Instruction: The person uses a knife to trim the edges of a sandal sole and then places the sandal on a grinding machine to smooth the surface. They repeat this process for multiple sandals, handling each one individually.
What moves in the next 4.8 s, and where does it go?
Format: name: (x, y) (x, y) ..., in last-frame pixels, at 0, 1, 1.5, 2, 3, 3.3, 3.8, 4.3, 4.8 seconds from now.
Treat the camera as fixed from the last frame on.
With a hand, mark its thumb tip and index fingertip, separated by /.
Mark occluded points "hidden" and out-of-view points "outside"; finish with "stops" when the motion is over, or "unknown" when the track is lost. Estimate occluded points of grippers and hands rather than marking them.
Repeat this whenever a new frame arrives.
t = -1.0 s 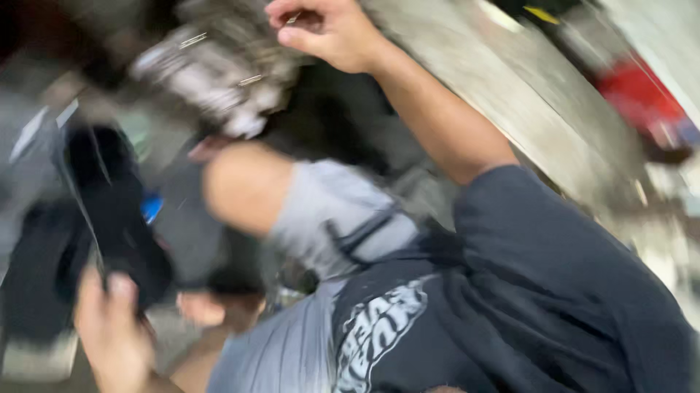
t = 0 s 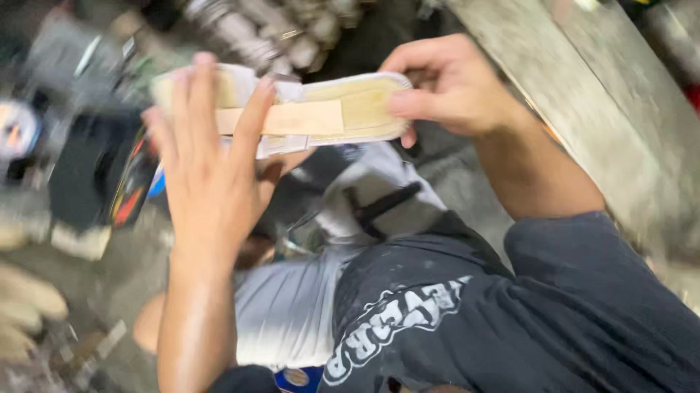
strapped sandal upper with tan underside: (282, 111) hidden hidden (167, 231) (269, 295) (225, 336) (213, 351) (275, 310) (254, 249)
black rubber sandal sole: hidden (390, 153) (390, 153) (390, 153) (437, 157) (396, 222) (380, 232) (398, 249) (359, 193)
left hand: (269, 179)/(239, 105) (190, 188)/(144, 181) (192, 194)/(137, 183) unknown

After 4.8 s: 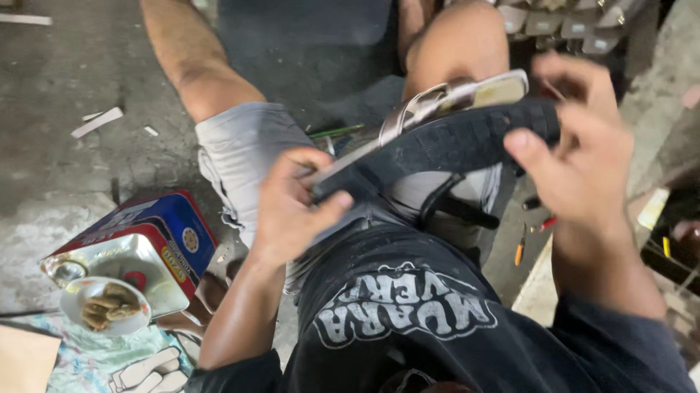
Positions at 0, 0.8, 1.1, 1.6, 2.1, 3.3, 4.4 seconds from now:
strapped sandal upper with tan underside: (421, 118) (414, 153) (416, 166) (422, 160) (432, 166) (401, 141) (432, 139)
black rubber sandal sole: (437, 147) (424, 178) (420, 194) (415, 190) (403, 192) (377, 138) (396, 129)
left hand: (349, 194)/(329, 156) (391, 189)/(368, 131) (405, 187)/(415, 164) (409, 188)/(405, 167) (404, 189)/(404, 171) (436, 152)/(444, 135) (445, 147)/(446, 132)
right hand: (504, 140)/(515, 120) (464, 141)/(466, 130) (455, 178)/(457, 160) (456, 182)/(461, 156) (475, 175)/(492, 151) (448, 152)/(459, 135) (513, 166)/(504, 131)

